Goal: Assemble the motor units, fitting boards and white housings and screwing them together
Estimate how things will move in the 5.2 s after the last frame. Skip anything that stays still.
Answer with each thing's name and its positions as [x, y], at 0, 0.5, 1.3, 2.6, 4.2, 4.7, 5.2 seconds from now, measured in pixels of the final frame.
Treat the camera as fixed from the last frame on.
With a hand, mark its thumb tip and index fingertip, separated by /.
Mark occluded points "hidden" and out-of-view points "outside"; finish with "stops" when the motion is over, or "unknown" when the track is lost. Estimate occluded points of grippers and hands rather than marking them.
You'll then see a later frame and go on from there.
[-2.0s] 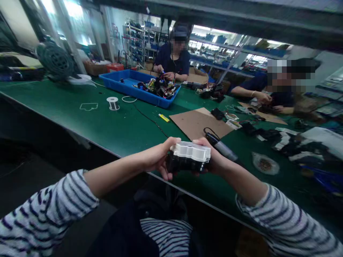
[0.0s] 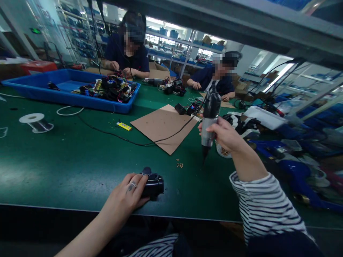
black and silver electric screwdriver: [210, 123] [226, 121] [242, 123] [214, 112] [240, 120] [230, 131] [215, 149]
left hand: [147, 190]/[147, 177] [148, 190]/[148, 176] [148, 191]/[148, 176] [147, 194]/[147, 177] [158, 197]/[150, 171] [157, 171]/[158, 169] [153, 200]/[150, 175]
right hand: [206, 128]/[201, 120] [207, 122]/[208, 120] [220, 123]/[226, 116] [173, 137]/[181, 133] [207, 125]/[211, 119] unknown

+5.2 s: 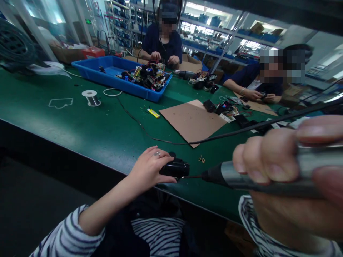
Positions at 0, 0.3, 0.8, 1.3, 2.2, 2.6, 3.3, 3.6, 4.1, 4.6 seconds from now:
closed black motor unit with white housing: [174, 168] [174, 170] [174, 168] [174, 170] [175, 172] [168, 167] [165, 167] [162, 167] [161, 166] [165, 167]
black and silver electric screwdriver: [276, 138] [261, 148] [256, 143] [265, 124] [234, 127] [206, 129] [175, 110] [178, 110] [274, 96] [260, 129]
left hand: [175, 181]/[175, 158] [171, 176]/[173, 161] [172, 176]/[173, 162] [170, 176]/[173, 162] [176, 156]/[177, 155] [193, 186]/[191, 176] [188, 172]/[191, 165] [188, 171]/[192, 165] [188, 172]/[190, 163] [193, 176]/[189, 160]

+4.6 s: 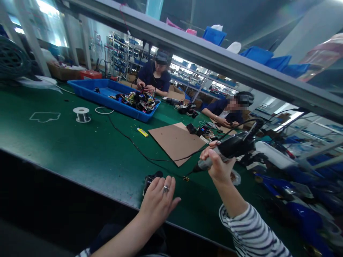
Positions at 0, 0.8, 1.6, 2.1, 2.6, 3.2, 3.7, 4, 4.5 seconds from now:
closed black motor unit with white housing: [153, 183] [182, 193] [182, 193] [182, 193] [182, 193] [155, 192] [155, 190] [155, 194] [155, 194]
black and silver electric screwdriver: [225, 151] [268, 159] [318, 174] [330, 196] [292, 191] [191, 152] [178, 153] [175, 154] [154, 125]
left hand: [178, 195]/[175, 178] [185, 175]/[182, 174] [172, 172]/[171, 174] unknown
right hand: [209, 149]/[211, 145] [243, 152]/[244, 146] [291, 165]/[280, 155] [304, 195]/[286, 177] [296, 193]/[274, 171] [174, 156]/[177, 145] [159, 160]/[163, 155] [156, 167]/[157, 156] [152, 137]/[150, 123]

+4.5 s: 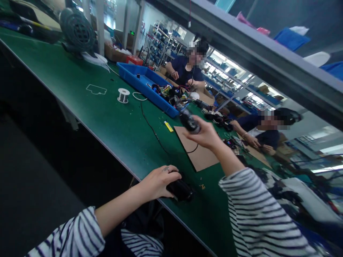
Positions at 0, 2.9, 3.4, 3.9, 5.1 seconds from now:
black and silver electric screwdriver: [190, 123] [180, 143] stops
open black motor unit wired to board in white housing: hidden [233, 166] [227, 162] hidden [165, 177]
right hand: [184, 134]/[186, 119] [259, 159]/[260, 156] [220, 155]/[237, 150] unknown

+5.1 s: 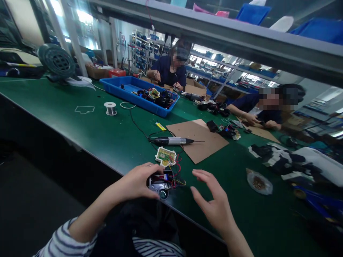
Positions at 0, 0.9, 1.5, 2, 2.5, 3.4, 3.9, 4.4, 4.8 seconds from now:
left hand: [158, 198]/[165, 175] [157, 198]/[170, 180] [159, 194]/[168, 171] [160, 191]/[164, 177] [161, 191]/[164, 177] [161, 191]/[164, 165] [159, 189]/[163, 171] [153, 186]/[158, 178] [150, 185]/[154, 176]
right hand: [193, 187]/[192, 172] [171, 201]/[169, 201] [169, 177]/[162, 176] [171, 177]/[171, 174] [174, 180]/[171, 177] [168, 177]/[166, 176] [166, 176]/[165, 177] [163, 176]/[162, 176] [164, 176]/[162, 175]

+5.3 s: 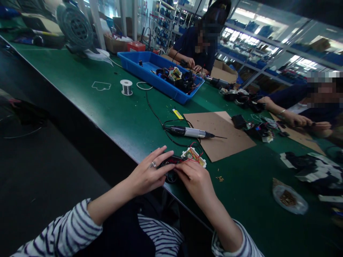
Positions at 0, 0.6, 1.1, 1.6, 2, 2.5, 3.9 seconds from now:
open black motor unit wired to board in white housing: [174, 167] [182, 161] [186, 160] [183, 163] [179, 162] stops
left hand: [163, 174]/[173, 167] [173, 175]/[176, 156] [173, 173]/[178, 156] [173, 174]/[178, 157] [175, 174]/[178, 157] [174, 174]/[178, 157] [176, 173]/[177, 153]
right hand: [176, 169]/[174, 168] [192, 160]/[186, 137] [208, 157]/[210, 162] [192, 141]/[190, 147] [180, 151]/[176, 147] [179, 152]/[177, 147] [177, 153]/[173, 150]

